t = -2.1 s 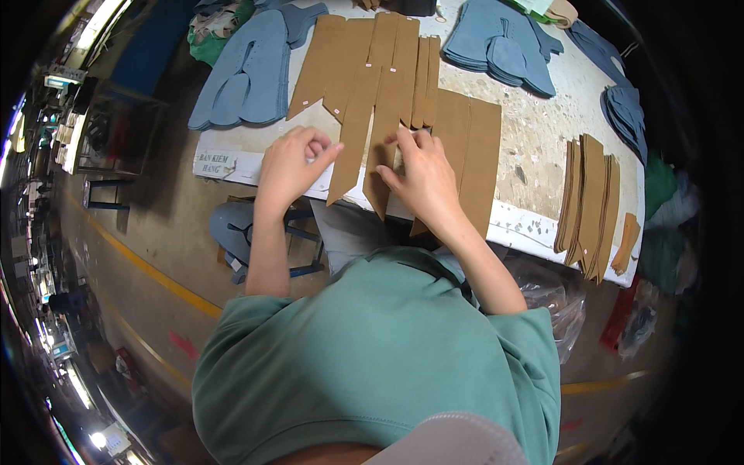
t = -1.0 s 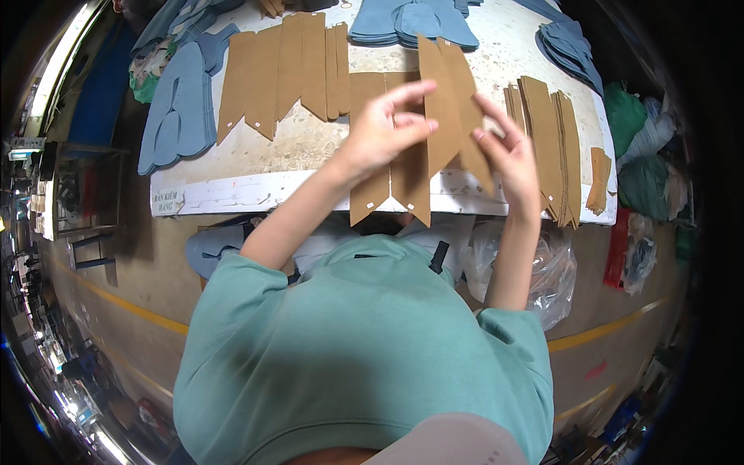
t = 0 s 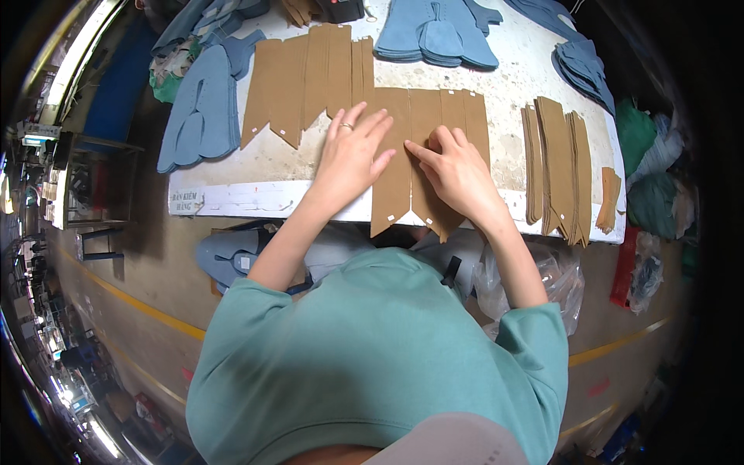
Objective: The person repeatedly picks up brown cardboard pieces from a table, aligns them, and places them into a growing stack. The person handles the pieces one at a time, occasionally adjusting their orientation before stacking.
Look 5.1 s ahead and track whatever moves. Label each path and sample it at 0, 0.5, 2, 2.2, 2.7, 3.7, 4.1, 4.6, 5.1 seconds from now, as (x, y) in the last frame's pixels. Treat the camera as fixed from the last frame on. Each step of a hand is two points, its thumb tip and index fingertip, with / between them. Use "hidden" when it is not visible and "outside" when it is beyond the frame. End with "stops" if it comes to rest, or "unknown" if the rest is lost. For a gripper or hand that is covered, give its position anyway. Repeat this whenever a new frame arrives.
pair of narrow brown strips: (363, 72) (363, 72) (412, 88) (428, 97) (458, 95) (553, 126) (561, 105) (539, 154) (527, 158)
left hand: (391, 152)/(390, 122) (367, 82)/(366, 72) (397, 44)/(400, 34) (418, 42)/(423, 32) (457, 55)/(460, 46) (554, 93)/(566, 118) (553, 120)/(554, 140) (544, 204)/(544, 224) (536, 237)/(535, 253)
right hand: (433, 165)/(415, 139) (415, 100)/(411, 89) (423, 56)/(418, 44) (441, 56)/(434, 40) (485, 47)/(486, 23) (583, 87)/(577, 78) (594, 72)/(594, 69) (535, 98)/(534, 97) (532, 105)/(536, 98)

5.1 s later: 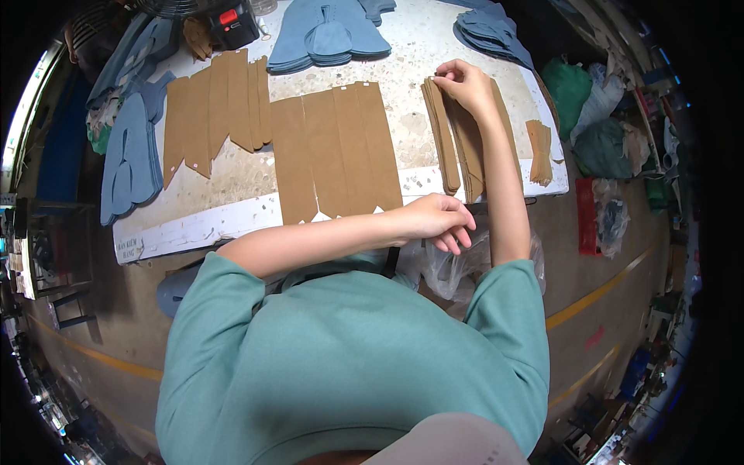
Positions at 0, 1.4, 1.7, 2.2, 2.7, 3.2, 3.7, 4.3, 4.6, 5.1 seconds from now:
medium-width brown pointed strip: (378, 145) (383, 144) (359, 157) (354, 155) (344, 141) (367, 149) (488, 120) (525, 87) (502, 119) (491, 113)
left hand: (463, 208)/(467, 224) (373, 84)/(370, 69) (350, 91)/(347, 80) (325, 114)/(316, 94) (340, 187)/(338, 176) (366, 208)/(371, 205) (366, 206)/(371, 204) (366, 210)/(370, 206) (367, 209)/(371, 206) (362, 214)/(367, 210)
right hand: (436, 80)/(441, 72) (395, 179)/(394, 155) (370, 191)/(368, 166) (380, 171)/(396, 131) (350, 176)/(366, 137) (386, 180)/(384, 141) (499, 121)/(484, 93) (534, 113)/(525, 92) (518, 156)/(516, 135) (520, 177)/(527, 161)

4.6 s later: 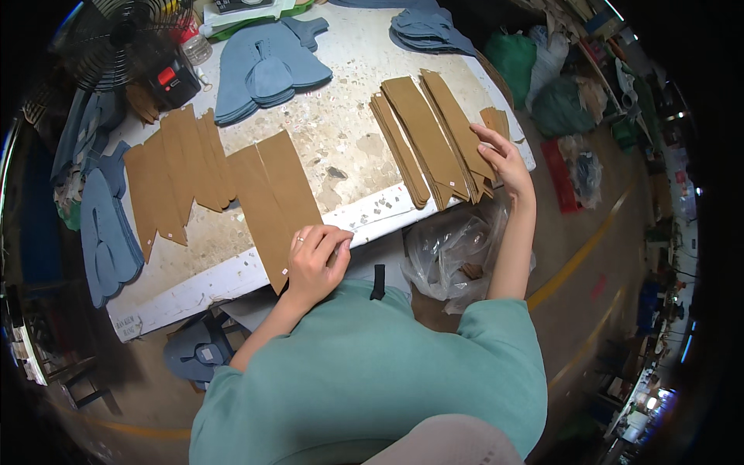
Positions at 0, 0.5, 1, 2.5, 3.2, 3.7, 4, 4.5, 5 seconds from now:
wide brown pointed strip: (260, 209) (260, 209) (260, 209) (290, 309) hidden hidden hidden hidden hidden
wide brown pointed strip: (292, 191) (292, 191) (292, 191) (271, 244) (362, 151) (421, 129) (422, 130) (422, 138) (422, 138)
left hand: (344, 241)/(347, 237) (340, 247)/(344, 243) (275, 292)/(283, 289) (281, 270)/(282, 252) (324, 254)/(328, 240) (319, 254)/(324, 244) (318, 253)/(324, 244) (319, 254)/(323, 245) (231, 236)/(233, 227)
right hand: (479, 148)/(472, 127) (485, 168)/(489, 149) (358, 193)/(355, 155) (312, 255)/(299, 217) (395, 146)/(366, 129) (441, 139)/(436, 118) (444, 142)/(441, 120) (464, 178)/(466, 157) (374, 152)/(368, 142)

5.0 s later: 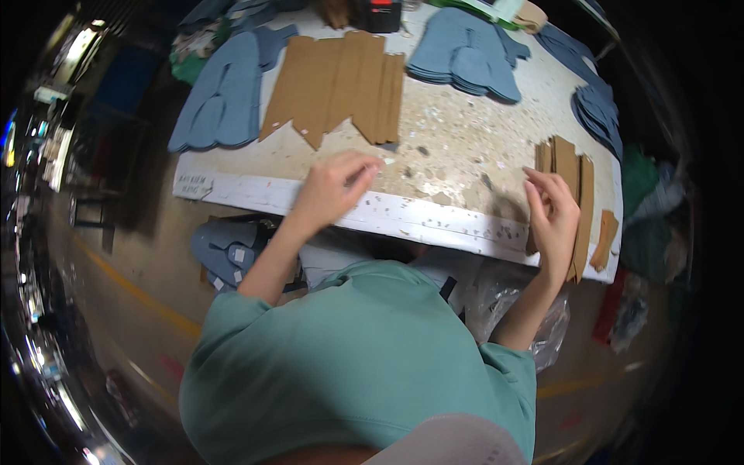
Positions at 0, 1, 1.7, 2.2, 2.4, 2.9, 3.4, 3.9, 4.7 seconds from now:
wide brown pointed strip: (286, 87) (289, 78) (285, 89) (292, 140) (295, 134) (354, 141) (421, 181) (420, 182) (423, 165)
wide brown pointed strip: (314, 93) (316, 78) (323, 170) (327, 172) (330, 167) (494, 149) (476, 159) (458, 189) (437, 196)
left hand: (370, 171)/(375, 164) (281, 102)/(267, 96) (279, 130)/(270, 118) (286, 170)/(278, 169) (290, 166)/(274, 160) (341, 105)/(357, 84) (399, 222)/(410, 202) (396, 226)/(406, 191) (344, 125)/(338, 107)
right hand: (528, 187)/(528, 176) (311, 131)/(310, 120) (333, 180)/(335, 155) (344, 183)/(333, 161) (359, 182)/(342, 159) (500, 162)/(503, 124) (471, 197)/(477, 167) (454, 237)/(461, 199) (422, 141)/(420, 127)

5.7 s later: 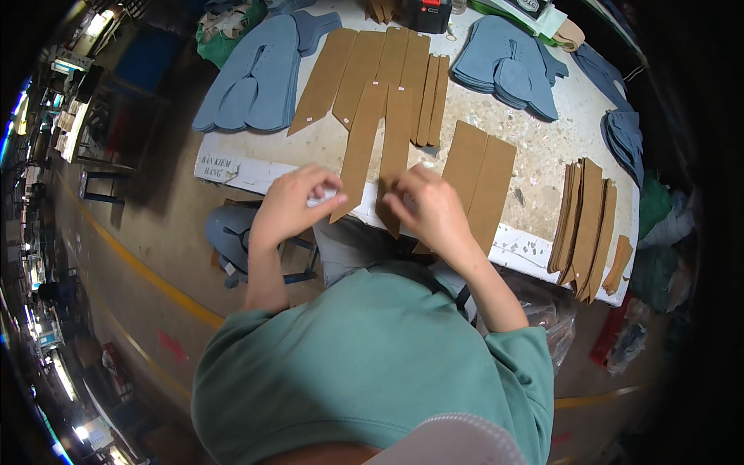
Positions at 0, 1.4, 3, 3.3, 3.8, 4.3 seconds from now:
medium-width brown pointed strip: (362, 145) (520, 192) (517, 234) stops
medium-width brown pointed strip: (395, 145) (541, 201) (559, 230) stops
pair of narrow brown strips: (432, 100) (432, 100) (432, 100) (434, 98) (456, 89) (461, 198)
left hand: (345, 201)/(334, 189) (499, 229)/(509, 196) (419, 142)/(419, 133) (417, 133)/(418, 128) (442, 131)/(445, 127) (446, 266)/(450, 256)
right hand: (393, 205)/(394, 184) (526, 235)/(538, 210) (465, 154)/(472, 122) (433, 143)/(437, 131) (490, 115)/(494, 113) (467, 265)/(471, 258)

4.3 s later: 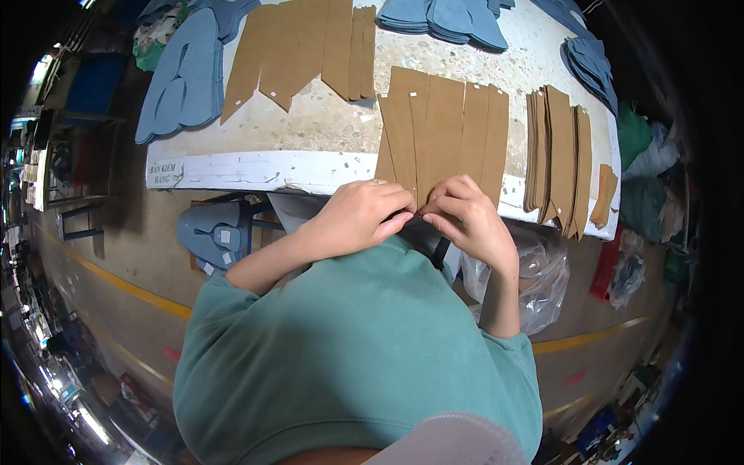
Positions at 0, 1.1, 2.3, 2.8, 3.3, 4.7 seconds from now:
pair of narrow brown strips: (405, 145) (407, 136) (555, 59) (544, 141) (524, 142) (531, 147)
left hand: (406, 222)/(408, 210) (398, 74)/(398, 69) (555, 73)/(553, 95) (546, 186)/(543, 205) (531, 222)/(528, 238) (492, 93)/(488, 82)
right hand: (430, 217)/(434, 209) (411, 85)/(409, 72) (590, 58)/(583, 45) (556, 89)/(555, 85) (533, 92)/(534, 85) (482, 214)/(483, 232)

